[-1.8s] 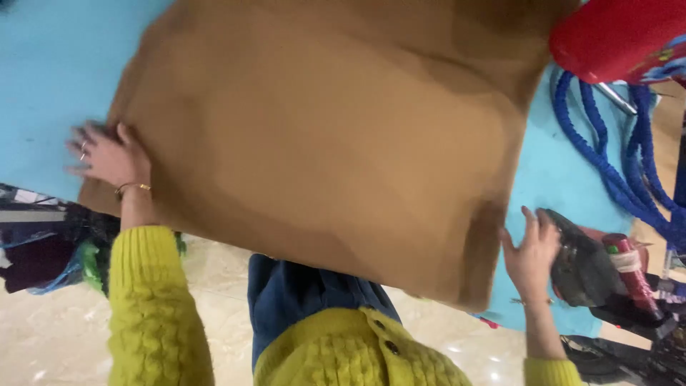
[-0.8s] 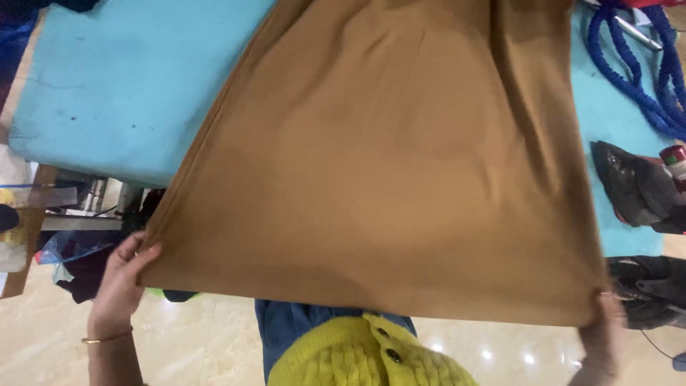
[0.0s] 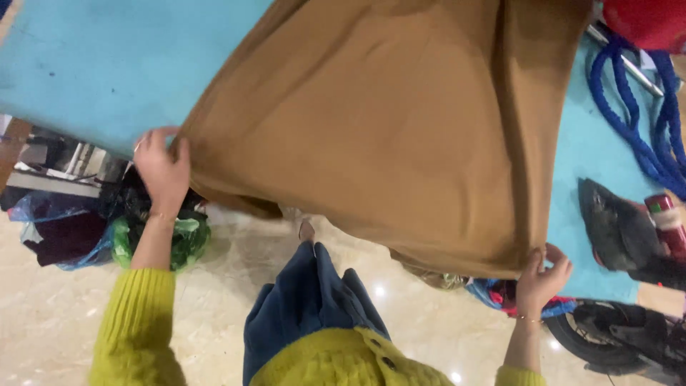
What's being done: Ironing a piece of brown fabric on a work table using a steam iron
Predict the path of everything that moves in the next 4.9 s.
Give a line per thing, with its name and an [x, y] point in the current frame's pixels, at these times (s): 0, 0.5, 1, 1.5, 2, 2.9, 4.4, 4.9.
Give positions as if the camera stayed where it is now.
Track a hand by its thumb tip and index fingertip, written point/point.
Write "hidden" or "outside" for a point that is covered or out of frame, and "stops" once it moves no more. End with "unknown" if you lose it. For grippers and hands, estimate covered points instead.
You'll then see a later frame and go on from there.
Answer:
brown fabric: [397, 123] [407, 109] [398, 102] [387, 85] [399, 98] [391, 85] [381, 110] [392, 104]
left hand: [179, 140]/[178, 132] outside/[289, 1] outside outside outside [226, 109]/[203, 81] [143, 156]/[145, 165] [218, 131]/[194, 109]
right hand: [542, 254]/[547, 248] [528, 170]/[543, 168] [545, 102]/[560, 99] outside outside [528, 213]/[544, 203] [538, 277]/[535, 280] [520, 230]/[537, 212]

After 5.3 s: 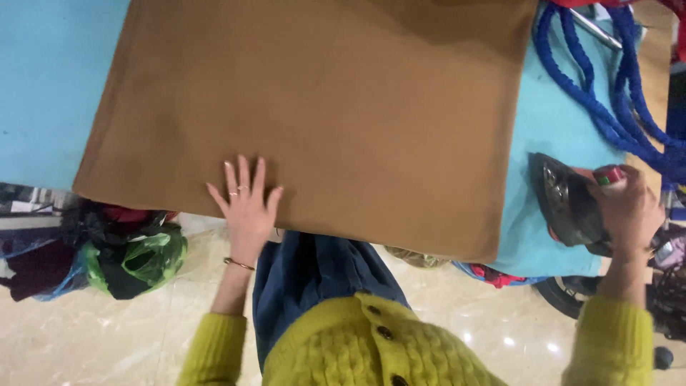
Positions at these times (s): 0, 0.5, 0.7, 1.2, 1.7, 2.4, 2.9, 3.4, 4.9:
black steam iron with red handle: [584, 204] [464, 220] [415, 210] [406, 112] [393, 167] [399, 113] [382, 139] [379, 190] [445, 89]
left hand: [280, 188]/[261, 160] [284, 191]/[268, 165] [264, 179]/[244, 153] [228, 109]/[207, 78] [187, 88]/[159, 58] [222, 88]/[199, 58] unknown
right hand: [587, 182]/[621, 168] [468, 217]/[490, 188] [388, 215]/[407, 195] [376, 79]/[412, 80] [361, 143]/[398, 151] [376, 81]/[407, 85] [358, 117]/[384, 119] [350, 183]/[380, 174] [442, 43]/[463, 61]

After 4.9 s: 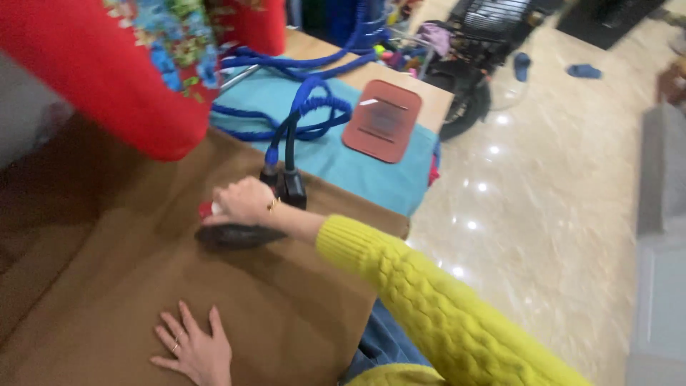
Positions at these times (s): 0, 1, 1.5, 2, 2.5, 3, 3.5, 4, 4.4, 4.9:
black steam iron with red handle: [247, 218] [306, 255] [300, 243] [297, 228] [264, 193] [246, 185] [305, 292] [205, 254] [188, 241] [261, 313]
left hand: [214, 311]/[180, 305] [299, 339]/[275, 314] [295, 338]/[272, 313] [298, 342]/[269, 319] [290, 337]/[255, 325] [273, 348]/[239, 348] outside outside outside outside
right hand: [202, 225]/[227, 202] [265, 260]/[291, 234] [259, 246]/[286, 225] [257, 231]/[278, 207] [226, 197]/[247, 172] [204, 186]/[229, 167] [296, 310]/[293, 279] [166, 268]/[187, 237] [137, 255]/[164, 223] [237, 334]/[251, 298]

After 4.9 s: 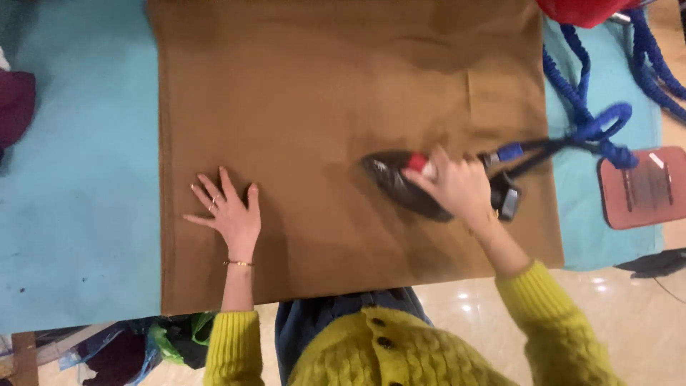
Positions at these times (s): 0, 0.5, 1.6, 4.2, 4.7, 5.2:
black steam iron with red handle: [432, 184] [402, 189] [366, 127] [362, 85] [358, 81] [368, 222]
left hand: [253, 186]/[221, 167] [228, 161]/[203, 136] [225, 160]/[202, 137] unknown
right hand: [404, 175]/[436, 167] [374, 178]/[407, 172] [333, 102]/[368, 107] [321, 56]/[352, 46] [321, 53]/[347, 38] [327, 225]/[353, 205]

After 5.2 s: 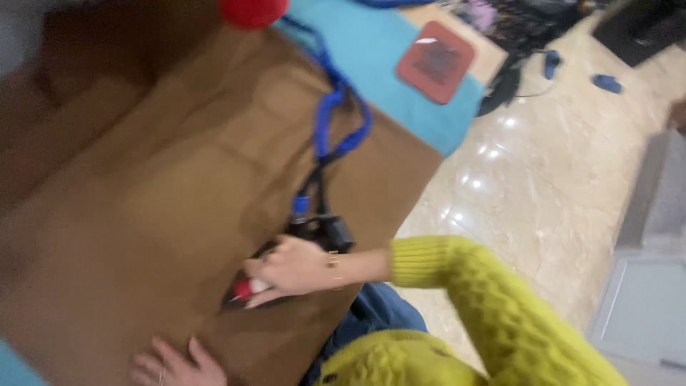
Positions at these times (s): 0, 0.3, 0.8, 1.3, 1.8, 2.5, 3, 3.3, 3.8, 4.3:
black steam iron with red handle: [281, 270] [275, 272] [157, 208] [185, 234] [298, 279] [217, 193] [341, 246] [373, 202] [282, 129] [254, 113]
left hand: [192, 341]/[153, 342] [193, 343]/[152, 345] [190, 345]/[151, 348] [191, 346]/[151, 350] [191, 341]/[150, 345] [282, 315]/[246, 312] [277, 319]/[236, 326] [298, 272]/[260, 267] [290, 252]/[256, 247] [270, 266]/[232, 271]
right hand: [249, 308]/[258, 270] [253, 309]/[260, 273] [108, 227]/[126, 188] [140, 256]/[164, 221] [287, 312]/[292, 277] [170, 210]/[186, 173] [324, 286]/[320, 250] [355, 232]/[361, 202] [252, 140]/[267, 112] [219, 119]/[240, 96]

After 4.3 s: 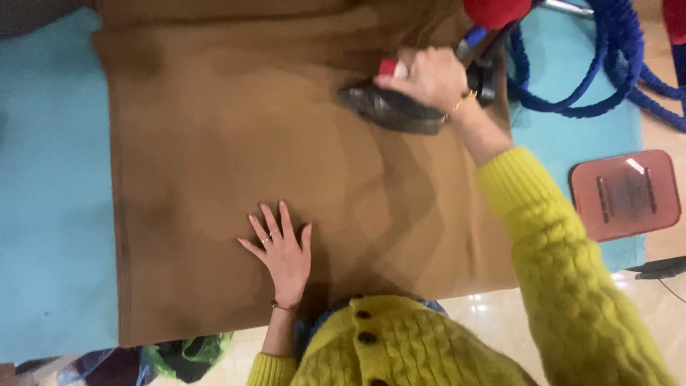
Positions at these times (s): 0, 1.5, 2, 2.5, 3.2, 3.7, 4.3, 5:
black steam iron with red handle: [409, 99] [459, 86] [459, 224] [444, 197] [440, 109] [403, 268] [221, 218] [177, 272]
right hand: [378, 80]/[413, 74] [427, 65]/[451, 54] [420, 233]/[440, 210] [407, 195]/[437, 175] [408, 80]/[447, 76] [391, 288]/[401, 259] [191, 218]/[211, 200] [152, 293]/[169, 265]

